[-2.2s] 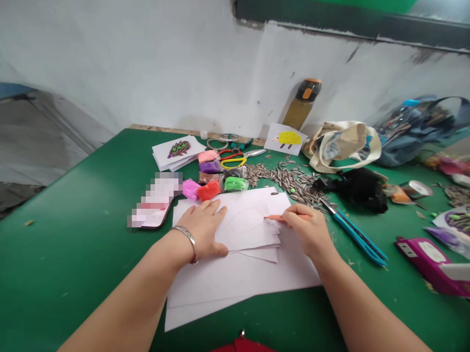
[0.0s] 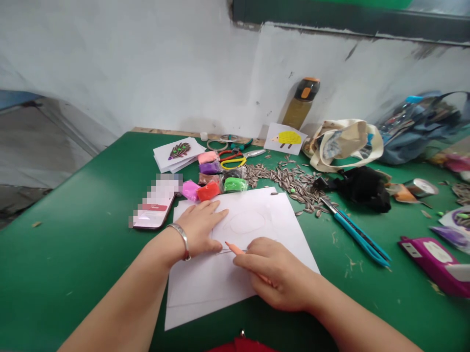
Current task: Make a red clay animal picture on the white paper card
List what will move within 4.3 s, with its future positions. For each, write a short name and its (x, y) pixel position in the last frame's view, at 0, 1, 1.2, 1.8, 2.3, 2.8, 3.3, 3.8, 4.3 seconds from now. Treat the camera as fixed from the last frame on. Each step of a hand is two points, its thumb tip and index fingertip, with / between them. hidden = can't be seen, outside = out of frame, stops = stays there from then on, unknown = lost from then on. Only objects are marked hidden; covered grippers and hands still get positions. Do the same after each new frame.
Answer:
orange pencil: (242, 255) (278, 214) (287, 206) (281, 202) (276, 206) (275, 205) (272, 200) (269, 195) (272, 200)
bag of red clay: (209, 191) (209, 191) (209, 191) (209, 191) (210, 190) (209, 190) (233, 206) (234, 213) (235, 213)
left hand: (223, 249)/(228, 212) (222, 247)/(228, 211) (222, 247)/(228, 212) (224, 245)/(228, 212) (214, 200)/(213, 194) (208, 193)/(208, 185) (237, 210)/(237, 193) (250, 217)/(248, 214) (249, 215)/(248, 212)
right hand: (259, 274)/(236, 271) (276, 224)/(267, 208) (281, 212)/(278, 197) (278, 216)/(273, 204) (279, 214)/(272, 204) (277, 218)/(268, 212) (250, 199)/(243, 202) (251, 208)/(252, 220) (254, 209)/(258, 221)

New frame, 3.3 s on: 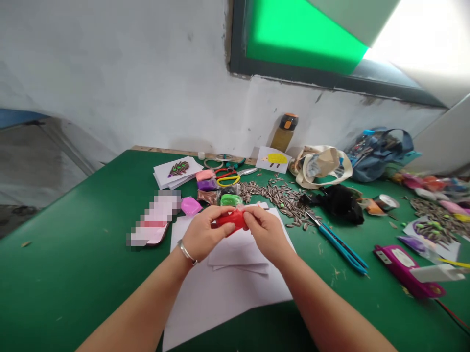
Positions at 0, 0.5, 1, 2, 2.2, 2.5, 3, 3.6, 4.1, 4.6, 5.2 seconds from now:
orange pencil: (265, 214) (262, 209) (265, 214) (269, 220) (262, 219) (260, 223) (264, 238) (261, 247) (260, 248) (269, 240) (270, 240)
bag of red clay: (231, 220) (232, 227) (233, 226) (219, 217) stops
left hand: (235, 223)/(235, 208) (247, 229)/(245, 227) (246, 227)/(245, 225) (232, 208)/(228, 209) (233, 210)/(229, 212) stops
right hand: (246, 213)/(240, 217) (247, 222)/(249, 233) (250, 221)/(254, 233) (274, 216)/(264, 206) (276, 220)/(260, 211) (269, 222)/(262, 227) (260, 235)/(256, 235) (254, 244)/(254, 251) (254, 245)/(255, 251) (262, 239)/(264, 246) (264, 237)/(267, 245)

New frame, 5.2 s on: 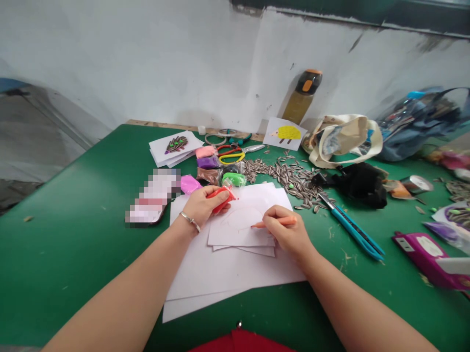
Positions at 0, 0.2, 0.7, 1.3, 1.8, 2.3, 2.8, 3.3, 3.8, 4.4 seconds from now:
orange pencil: (275, 223) (275, 224) (290, 206) (263, 234) (263, 234) (287, 202) (274, 199) (275, 197) (277, 193) (277, 193)
right hand: (268, 220)/(270, 228) (268, 222)/(271, 229) (280, 200)/(275, 194) (257, 229)/(250, 237) (257, 231)/(250, 242) (278, 203)/(275, 192) (266, 212)/(267, 200) (250, 186)/(243, 190) (243, 201)/(239, 203) (238, 205)/(245, 209)

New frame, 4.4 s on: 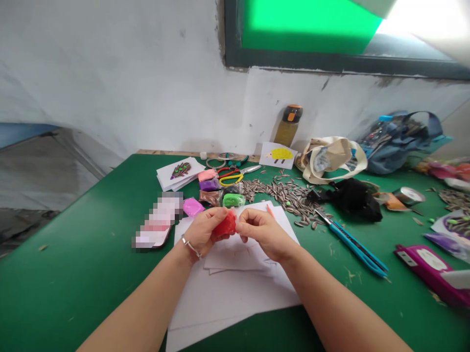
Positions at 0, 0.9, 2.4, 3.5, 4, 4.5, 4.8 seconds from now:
left hand: (231, 209)/(232, 218) (231, 208)/(231, 220) (236, 214)/(235, 226) (228, 210)/(239, 232) (236, 213)/(235, 223) (233, 206)/(232, 222) (231, 207)/(229, 221)
right hand: (238, 225)/(246, 229) (242, 228)/(241, 236) (235, 229)/(248, 238) (241, 227)/(239, 242) (239, 230)/(245, 241) (242, 220)/(250, 234) (241, 222)/(245, 220)

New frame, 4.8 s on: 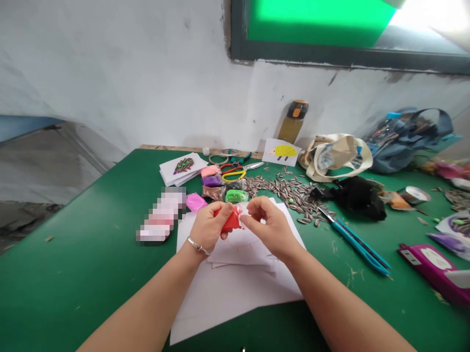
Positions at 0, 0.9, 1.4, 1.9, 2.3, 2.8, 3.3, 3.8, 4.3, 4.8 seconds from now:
small piece of red clay: hidden hidden hidden hidden hidden hidden hidden (254, 215) (256, 216) (261, 209)
left hand: (235, 202)/(232, 216) (236, 204)/(233, 218) (240, 207)/(236, 224) (237, 206)/(235, 220) (239, 206)/(237, 220) (247, 197)/(243, 209) (241, 199)/(237, 209) (251, 211)/(243, 210) (250, 216)/(243, 214) (250, 210)/(241, 210)
right hand: (245, 217)/(249, 215) (237, 221)/(231, 212) (239, 228)/(236, 230) (241, 230)/(237, 235) (245, 233)/(244, 235) (247, 224)/(246, 225) (245, 223)/(240, 219) (247, 221)/(247, 223) (249, 221)/(251, 223) (256, 213)/(256, 203)

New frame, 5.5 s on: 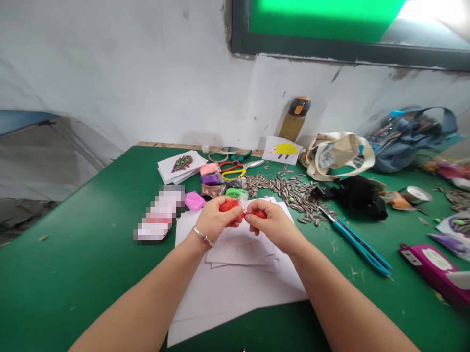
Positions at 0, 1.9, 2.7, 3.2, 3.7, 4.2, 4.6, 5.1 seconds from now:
bag of red clay: (231, 209) (211, 209) stops
small piece of red clay: (259, 214) hidden hidden hidden (246, 207) (248, 211) (243, 210) (246, 214)
left hand: (248, 207)/(239, 206) (236, 199)/(256, 188) (229, 201)/(259, 191) (229, 192)/(260, 191) (250, 206)/(252, 206) (253, 208)/(251, 207) (256, 211)/(249, 214) (252, 207)/(249, 207)
right hand: (246, 216)/(248, 217) (226, 237)/(233, 194) (216, 246)/(224, 198) (223, 234)/(227, 194) (246, 214)/(241, 204) (247, 214)/(240, 207) (248, 214)/(243, 207) (251, 212)/(245, 209)

